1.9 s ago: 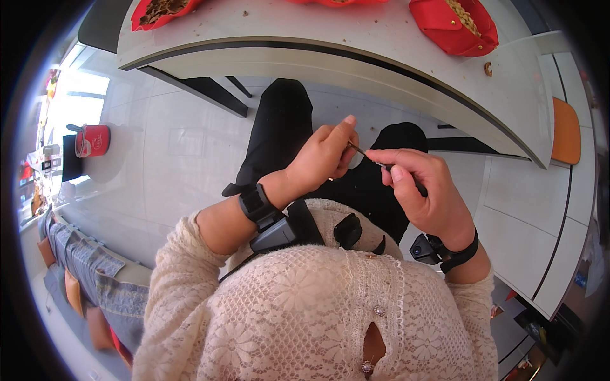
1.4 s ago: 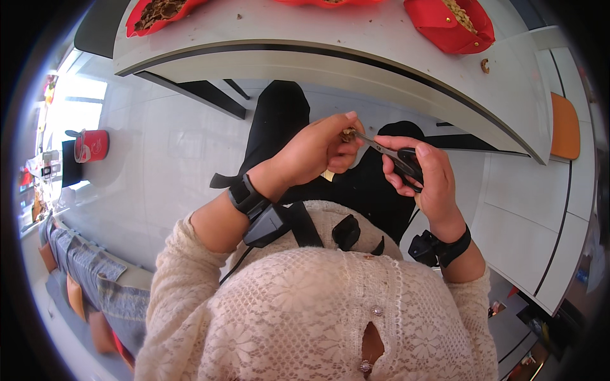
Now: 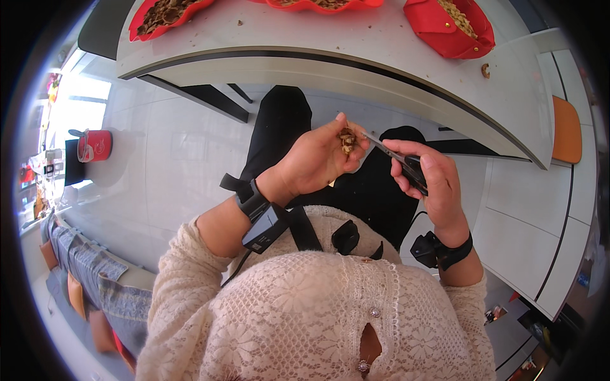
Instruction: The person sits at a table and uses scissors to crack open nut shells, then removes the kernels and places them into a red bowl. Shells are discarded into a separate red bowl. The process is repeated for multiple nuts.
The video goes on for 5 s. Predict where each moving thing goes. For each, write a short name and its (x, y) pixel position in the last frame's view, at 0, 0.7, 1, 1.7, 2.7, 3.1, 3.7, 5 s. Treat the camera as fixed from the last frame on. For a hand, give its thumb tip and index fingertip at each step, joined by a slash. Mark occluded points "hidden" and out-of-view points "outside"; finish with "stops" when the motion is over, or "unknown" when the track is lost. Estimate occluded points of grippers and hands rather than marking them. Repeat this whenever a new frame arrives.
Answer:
black-handled scissors: (402, 161) (401, 168) (400, 173) (424, 164) (385, 137) (381, 137) (380, 140) (383, 132)
cracked walnut shell piece: (347, 141) (347, 139) (349, 140) (345, 131) (321, 110) (323, 110) (322, 116) (320, 121)
left hand: (338, 112)/(368, 135) (342, 122)/(378, 117) (347, 130)/(377, 118) (340, 126)/(371, 111) (316, 93)/(352, 101) (314, 91)/(345, 103) (318, 93)/(351, 101) (317, 98)/(352, 115)
right hand: (424, 153)/(389, 142) (421, 165)/(390, 152) (415, 170)/(387, 156) (456, 159)/(412, 140) (410, 134)/(370, 119) (400, 139)/(366, 118) (383, 154)/(364, 122) (410, 104)/(365, 118)

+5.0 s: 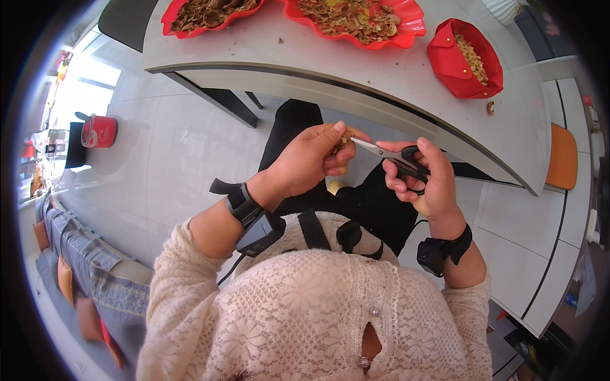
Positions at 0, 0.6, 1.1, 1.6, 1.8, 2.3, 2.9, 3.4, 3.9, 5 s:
black-handled scissors: (396, 158) (403, 172) (400, 160) (396, 165) (395, 166) (398, 172) (402, 167) (411, 168) (418, 161) (514, 118)
cracked walnut shell piece: (342, 142) (355, 148) (351, 150) (352, 150) (352, 150) (353, 150) (354, 148) (354, 146) (358, 137) outside
left hand: (342, 121)/(370, 140) (354, 132)/(376, 153) (352, 132)/(369, 152) (356, 131)/(358, 159) (355, 134)/(355, 165) (351, 132)/(367, 155) (352, 129)/(378, 147) (346, 129)/(378, 125) (356, 142)/(380, 122) outside
right hand: (422, 136)/(381, 144) (411, 167)/(387, 163) (423, 135)/(385, 150) (419, 141)/(382, 154) (418, 139)/(381, 156) (416, 158)/(384, 159) (430, 148)/(391, 154) (448, 155)/(402, 155) (400, 189)/(399, 154) (508, 116)/(512, 103)

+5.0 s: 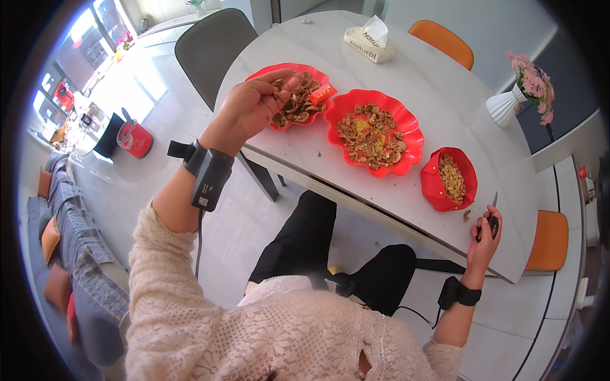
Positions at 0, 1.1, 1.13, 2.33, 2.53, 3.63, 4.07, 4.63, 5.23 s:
left hand: (273, 90)/(292, 73) (313, 106)/(334, 82) (317, 108)/(340, 84) (455, 136)/(460, 127) (455, 139)/(461, 123) (356, 136)/(365, 143) (358, 125)/(366, 125) (368, 124)/(376, 126) (370, 115)/(384, 114)
right hand: (485, 218)/(490, 207) (482, 220)/(486, 208) (481, 220)/(486, 208) (477, 219)/(481, 209) (476, 220)/(480, 210) (471, 221)/(476, 208) stops

